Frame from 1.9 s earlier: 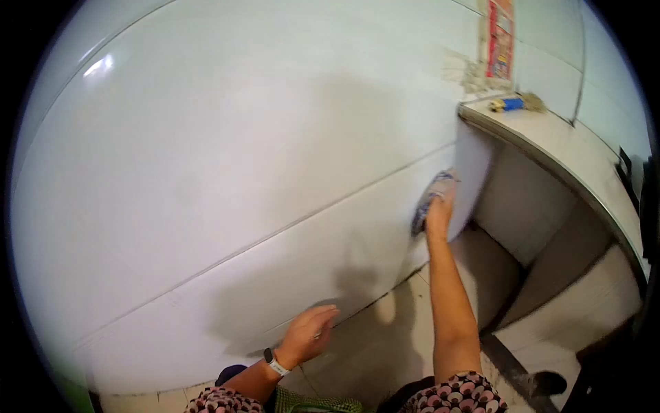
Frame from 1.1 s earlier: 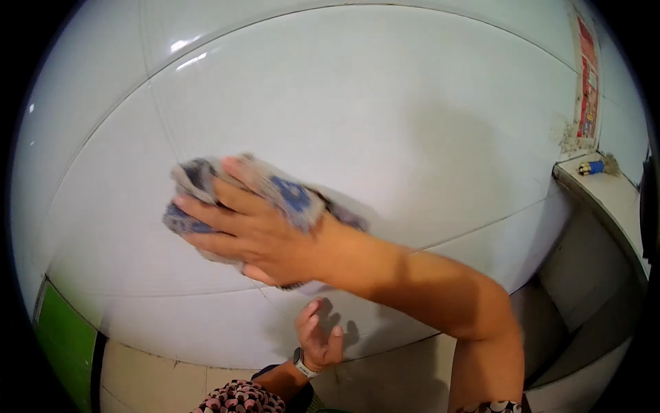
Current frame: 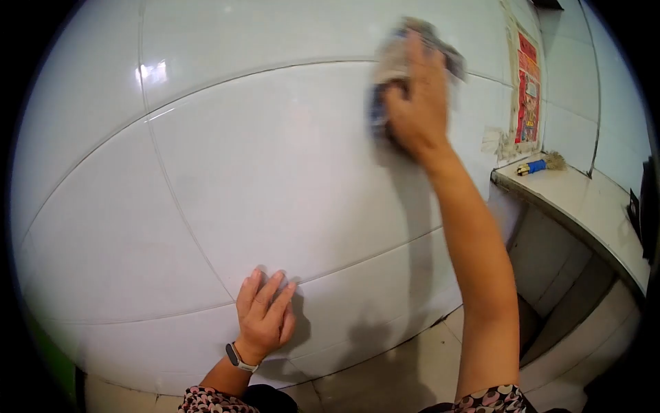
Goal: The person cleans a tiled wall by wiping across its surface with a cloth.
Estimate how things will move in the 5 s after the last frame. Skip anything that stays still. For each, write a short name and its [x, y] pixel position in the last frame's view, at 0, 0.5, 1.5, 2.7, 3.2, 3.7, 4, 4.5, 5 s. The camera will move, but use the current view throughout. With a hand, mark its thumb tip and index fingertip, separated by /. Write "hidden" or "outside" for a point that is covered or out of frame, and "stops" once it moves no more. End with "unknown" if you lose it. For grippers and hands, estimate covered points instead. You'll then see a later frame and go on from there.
blue and gray cloth: [407, 77] [411, 66] [419, 226] [380, 251] [418, 286] [383, 252] [402, 234] [396, 274] [415, 258]
left hand: [281, 304]/[289, 285] [282, 302]/[288, 279] [283, 372]/[287, 357] [321, 347]/[327, 338] [319, 353]/[326, 343] [326, 348]/[330, 339] [328, 351]/[334, 343] [315, 345]/[321, 335] [293, 321]/[293, 313]
right hand: [393, 77]/[416, 33] [415, 19]/outside [411, 219]/[441, 204] [350, 255]/[365, 231] [419, 278]/[434, 272] [355, 263]/[374, 237] [374, 244]/[384, 218] [394, 273]/[411, 266] [404, 252]/[430, 251]

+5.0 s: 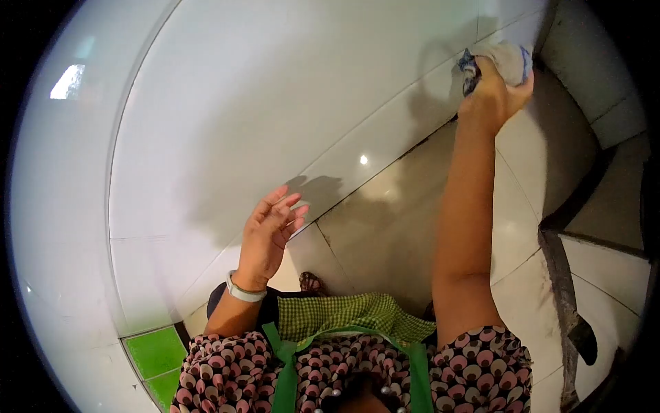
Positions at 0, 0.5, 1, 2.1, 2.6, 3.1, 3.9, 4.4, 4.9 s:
blue and gray cloth: [497, 66] [310, 177] [492, 57] [451, 105] [561, 51] [441, 158] [448, 153] [471, 128] [528, 103]
left hand: [286, 208]/[287, 186] [273, 218]/[283, 213] [296, 233]/[307, 225] [322, 234]/[320, 213] [347, 244]/[348, 223] [347, 251]/[354, 232] [367, 249]/[374, 235] [380, 236]/[388, 222] [372, 254]/[381, 242]
right hand: [480, 51]/[521, 59] [293, 195]/[283, 170] [467, 49]/[510, 35] [424, 111]/[463, 89] [565, 49]/[569, 59] [434, 150]/[440, 157] [445, 144]/[441, 156] [488, 109]/[480, 114] [526, 86]/[527, 79]

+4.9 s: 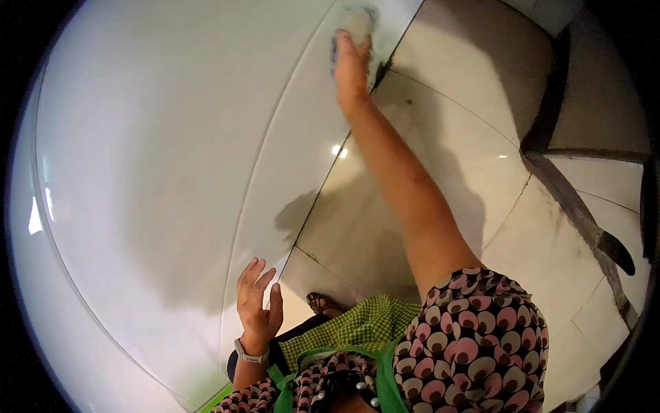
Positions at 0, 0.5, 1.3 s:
blue and gray cloth: [355, 35] [395, 85] [359, 95]
left hand: [273, 283]/[273, 270] [291, 284]/[292, 273] [260, 281]/[259, 269]
right hand: [329, 24]/[342, 12] [397, 63]/[395, 66] [383, 68]/[359, 67]

